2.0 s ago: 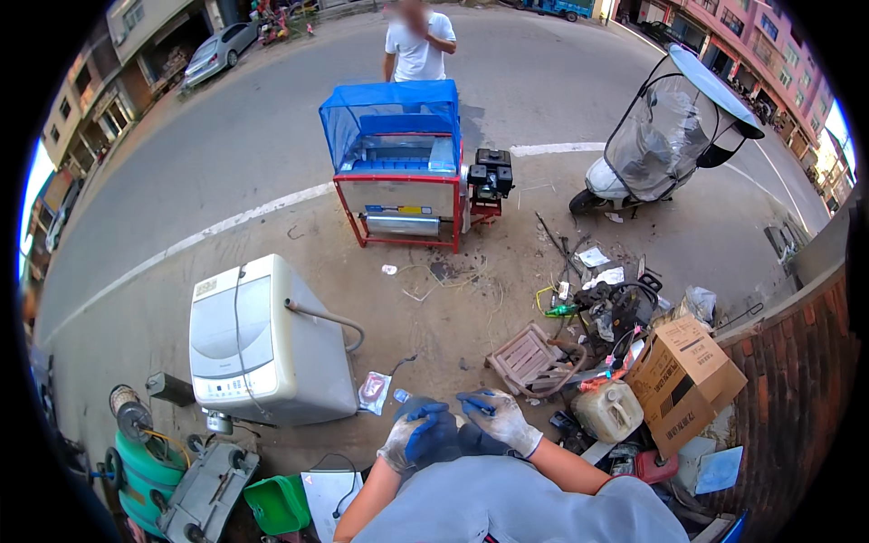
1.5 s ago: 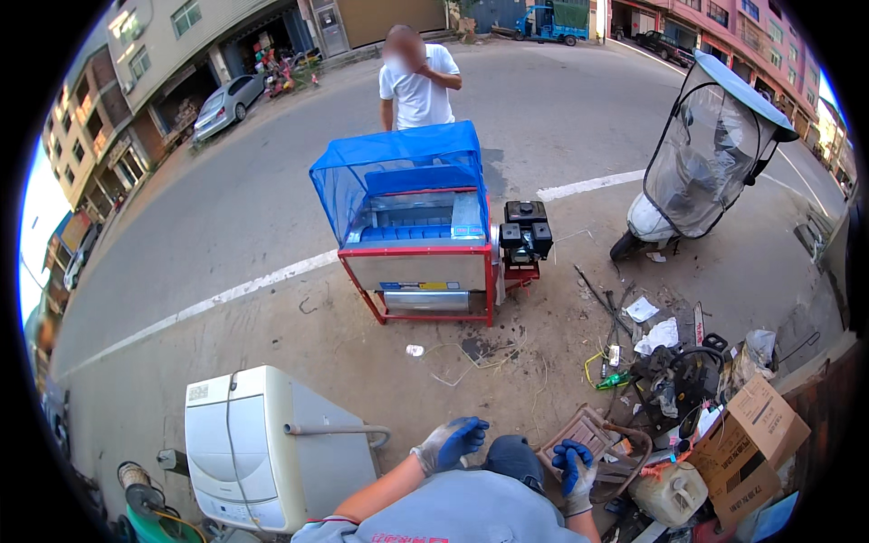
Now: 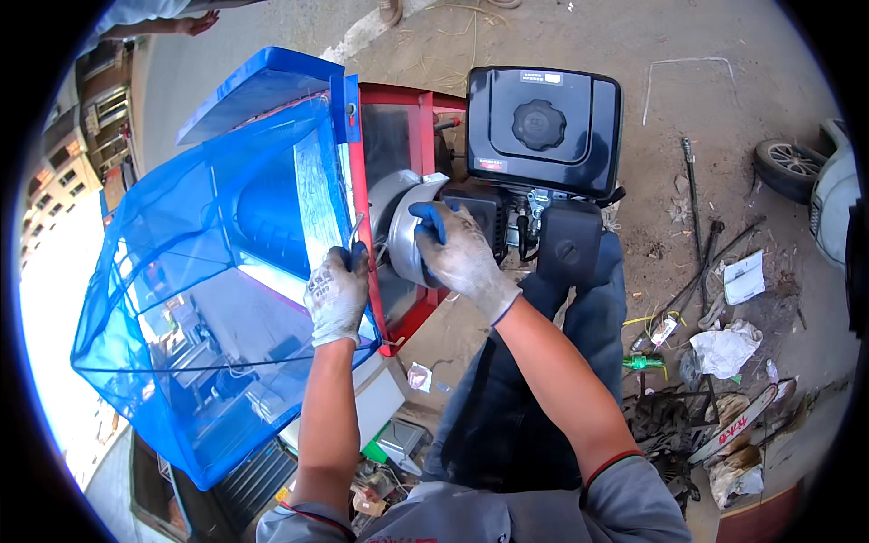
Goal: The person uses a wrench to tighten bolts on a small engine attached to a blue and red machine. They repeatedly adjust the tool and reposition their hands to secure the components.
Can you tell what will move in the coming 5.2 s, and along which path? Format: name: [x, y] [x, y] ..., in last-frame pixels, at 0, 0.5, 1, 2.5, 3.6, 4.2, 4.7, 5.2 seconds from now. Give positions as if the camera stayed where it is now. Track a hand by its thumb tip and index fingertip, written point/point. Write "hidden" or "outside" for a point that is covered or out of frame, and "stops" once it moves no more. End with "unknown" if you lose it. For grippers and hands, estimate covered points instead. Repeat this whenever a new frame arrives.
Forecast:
left hand: [365, 255]/[347, 262] [342, 257]/[330, 263] stops
right hand: [426, 239]/[424, 215] [390, 236]/[386, 213] [393, 234]/[386, 208] [392, 226]/[382, 210] [387, 229]/[381, 206] [389, 224]/[381, 210] [386, 228]/[384, 206] [382, 213]/[378, 217]

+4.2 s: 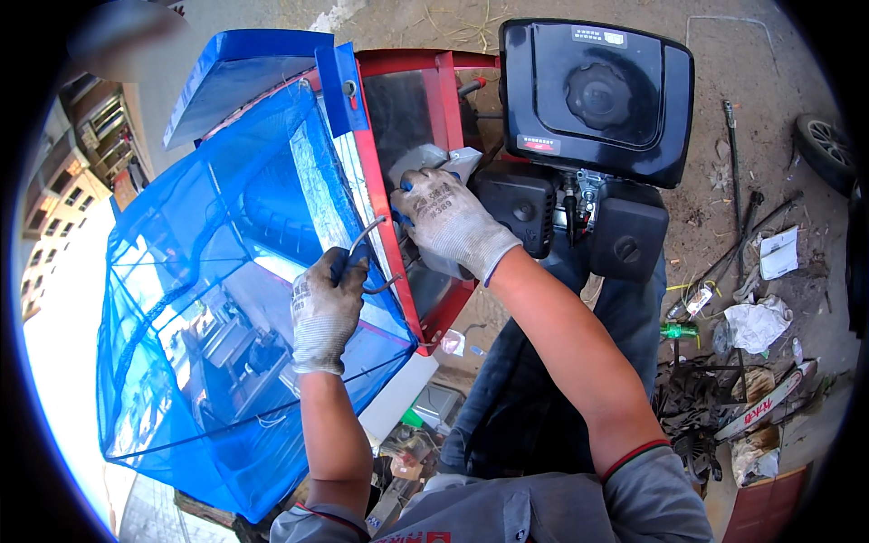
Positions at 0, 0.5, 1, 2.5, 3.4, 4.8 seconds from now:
left hand: [357, 264]/[349, 270] [363, 263]/[353, 268] [360, 265]/[349, 271] [367, 277]/[360, 286] [374, 283]/[364, 281] [362, 279]/[351, 276]
right hand: [410, 217]/[399, 199] [407, 223]/[402, 194] [400, 205]/[396, 207] [578, 129]/[569, 109] [428, 290]/[413, 246] [442, 304]/[440, 270]

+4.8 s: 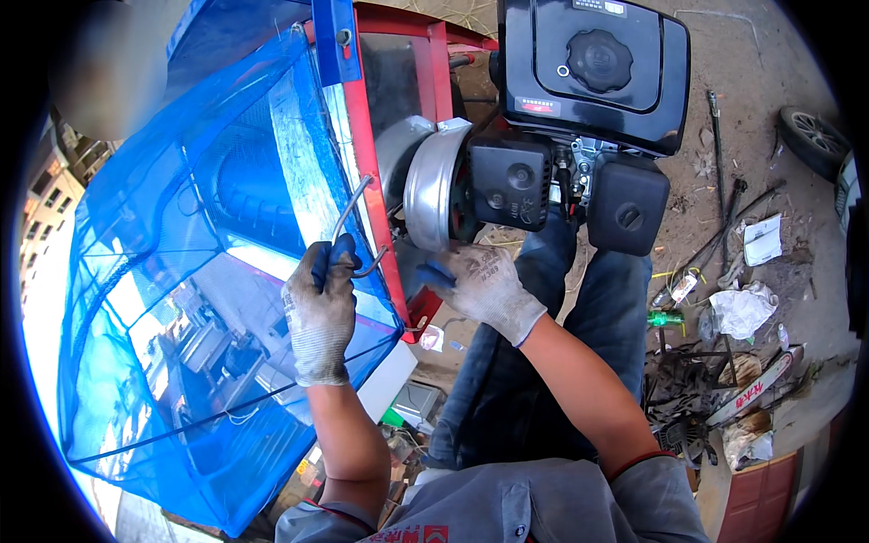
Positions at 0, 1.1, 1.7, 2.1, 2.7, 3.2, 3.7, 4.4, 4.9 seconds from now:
right hand: [430, 284]/[428, 247] [410, 264]/[401, 231] [413, 257]/[406, 235] [411, 255]/[402, 230] [417, 265]/[413, 239] [427, 275]/[424, 242] [413, 251]/[406, 223] [424, 248]/[409, 220] [424, 250]/[408, 226]

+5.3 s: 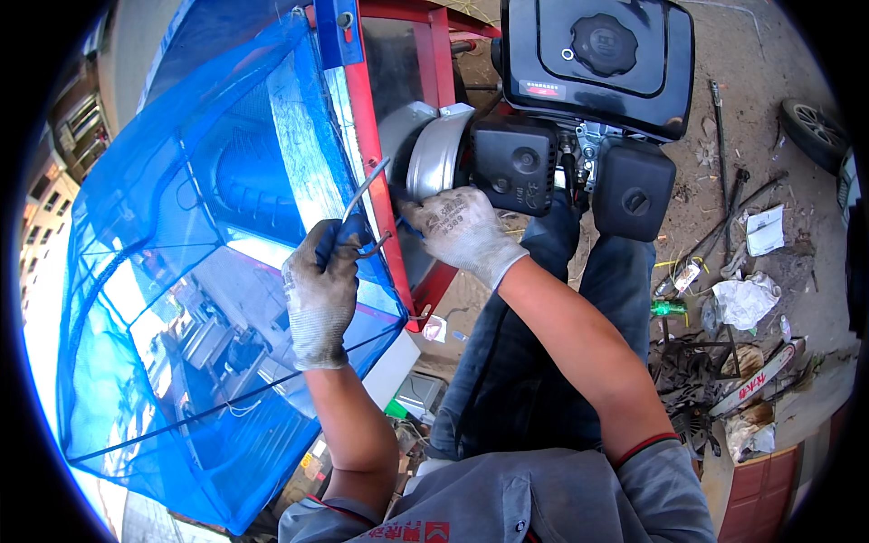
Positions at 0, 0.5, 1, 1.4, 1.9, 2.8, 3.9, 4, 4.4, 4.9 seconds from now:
small silver washer: hidden hidden hidden hidden hidden hidden hidden [479, 139] [511, 108] [555, 68]
right hand: [423, 231]/[410, 207] [426, 228]/[412, 204] [426, 238]/[415, 214] [421, 230]/[412, 208] [424, 233]/[414, 206] [422, 233]/[414, 205] [446, 205]/[442, 187] [487, 160]/[490, 133] [571, 99]/[572, 68] [599, 118]/[592, 86]

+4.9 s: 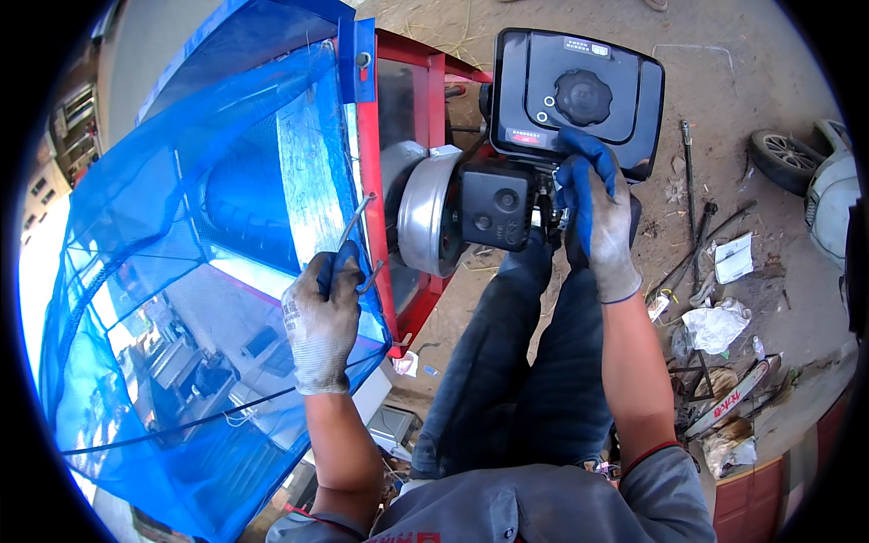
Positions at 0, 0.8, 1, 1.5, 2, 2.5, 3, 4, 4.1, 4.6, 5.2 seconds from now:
silver metal U-bolt: [346, 233] [423, 495] outside outside hidden hidden hidden outside outside outside outside
dark flange nut: hidden [564, 476] outside outside hidden hidden hidden hidden hidden hidden hidden
left hand: [349, 260]/[341, 267] [407, 474]/[421, 468] outside/[449, 536] outside unknown
right hand: [576, 163]/[571, 135] [550, 502]/[549, 435] outside unknown

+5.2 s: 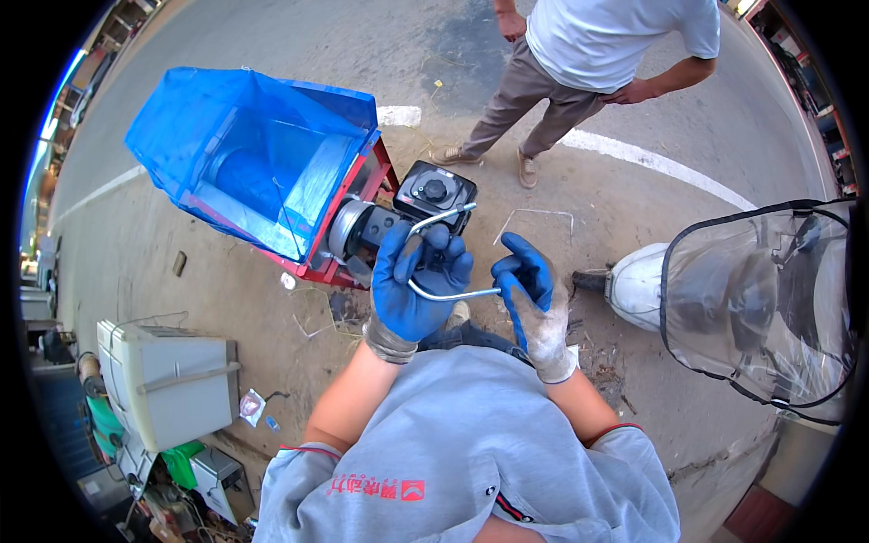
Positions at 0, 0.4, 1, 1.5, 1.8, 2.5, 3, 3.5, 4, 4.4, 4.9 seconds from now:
silver metal U-bolt: [414, 262] [420, 265] [417, 260] [382, 235] [383, 245] [389, 256] [373, 265] [318, 318] [340, 288] [373, 274] [367, 274]
dark flange nut: [460, 209] [462, 212] [430, 199] [402, 187] [402, 193] [416, 202] [395, 213] [329, 297] [358, 230] [397, 219] [391, 217]
left hand: [399, 227]/[399, 268] [405, 234]/[399, 280] [402, 238]/[405, 270] [350, 215]/[351, 264] [349, 222]/[353, 270] [361, 224]/[357, 270] [349, 234]/[345, 278] [276, 269]/[283, 323] [305, 251]/[305, 305] [333, 237]/[331, 292] [332, 235]/[328, 289]
right hand: [506, 281]/[513, 241] [480, 294]/[484, 251] [452, 299]/[436, 271] [494, 264]/[485, 245] [476, 274]/[467, 252] [463, 290]/[454, 271] [450, 306]/[433, 281] [407, 396]/[381, 391] [425, 345]/[401, 316] [448, 294]/[442, 299] [491, 307]/[453, 245]

